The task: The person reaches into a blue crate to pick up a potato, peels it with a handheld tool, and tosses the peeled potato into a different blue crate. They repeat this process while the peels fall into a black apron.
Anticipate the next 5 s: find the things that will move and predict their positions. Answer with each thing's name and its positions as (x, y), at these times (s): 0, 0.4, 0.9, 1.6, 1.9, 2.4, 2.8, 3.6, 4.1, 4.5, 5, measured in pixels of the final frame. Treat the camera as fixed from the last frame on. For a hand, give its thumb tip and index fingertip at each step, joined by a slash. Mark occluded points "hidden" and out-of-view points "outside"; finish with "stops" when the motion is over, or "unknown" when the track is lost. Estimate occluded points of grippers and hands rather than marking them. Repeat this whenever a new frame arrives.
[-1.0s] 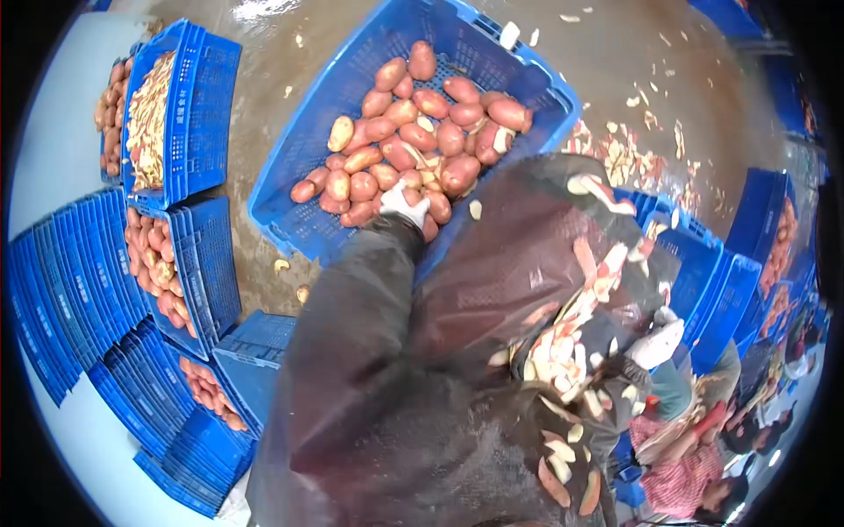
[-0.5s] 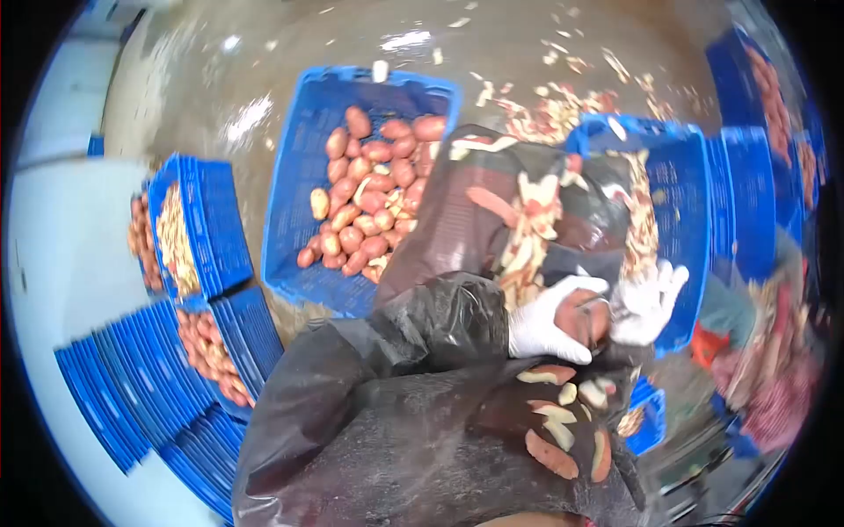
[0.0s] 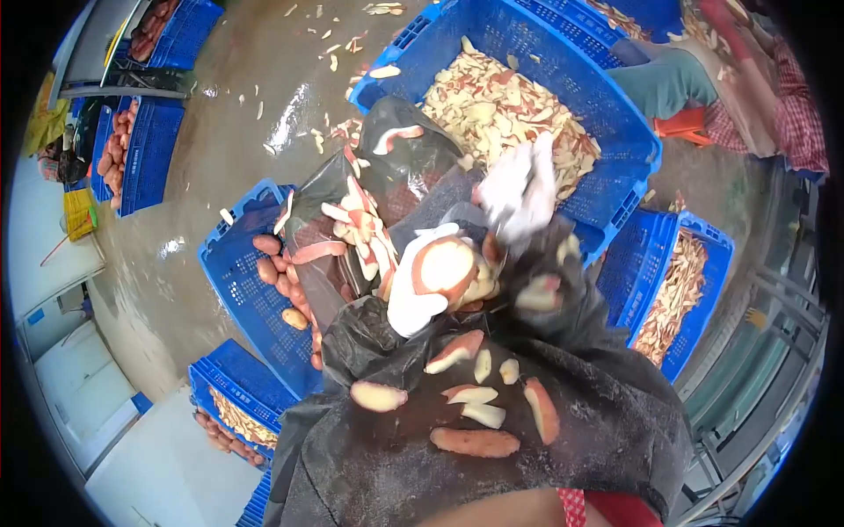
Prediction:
red-skinned potato: (444, 269) (452, 288) (440, 291) (450, 278) (446, 274) (439, 274) (443, 281) (453, 290) (433, 285) (442, 292) (438, 251)
metal Y-shaped peeler: (470, 219) (479, 210) (438, 283) (452, 282) (450, 258) (446, 222) (448, 269) (453, 242) (456, 226) (446, 275) (459, 202)
left hand: (445, 301)/(453, 239) (481, 311)/(484, 263) (456, 323)/(449, 264) (477, 318)/(448, 246) (454, 311)/(452, 253) (427, 263)/(447, 240) (338, 271)/(367, 259) (462, 318)/(463, 261) (416, 267)/(462, 260) (413, 274)/(467, 264) (454, 274)/(430, 226)
right hand: (530, 135)/(519, 170) (522, 130)/(513, 155) (485, 157)/(473, 199) (489, 165)/(485, 205) (513, 145)/(505, 179) (524, 139)/(508, 172) (481, 158)/(480, 195) (531, 139)/(520, 170) (527, 138)/(514, 178) (514, 140)/(504, 176) (554, 147)/(501, 165)

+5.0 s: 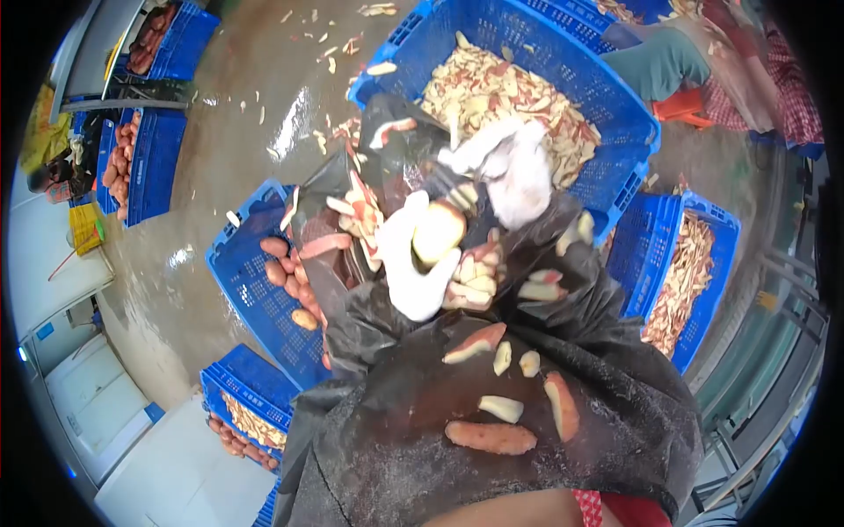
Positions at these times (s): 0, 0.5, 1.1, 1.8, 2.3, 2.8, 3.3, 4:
red-skinned potato: (438, 232) (434, 246) (428, 259) (439, 267) (436, 264) (441, 265) (446, 285) (423, 286)
metal Y-shaped peeler: (455, 182) (454, 182) (454, 182) (451, 201) (453, 201) (442, 250) (461, 206) hidden
left hand: (456, 256)/(428, 207) (455, 273)/(433, 222) (392, 274)/(405, 223) (461, 290)/(450, 235) (353, 252)/(392, 222) (368, 247)/(408, 226) (426, 276)/(474, 259) (464, 297)/(414, 243)
right hand: (545, 122)/(494, 143) (495, 124)/(494, 157) (517, 115)/(511, 153) (504, 131)/(504, 163) (510, 130)/(511, 162) (486, 147)/(485, 177) (515, 134)/(518, 167) (497, 112)/(497, 156)

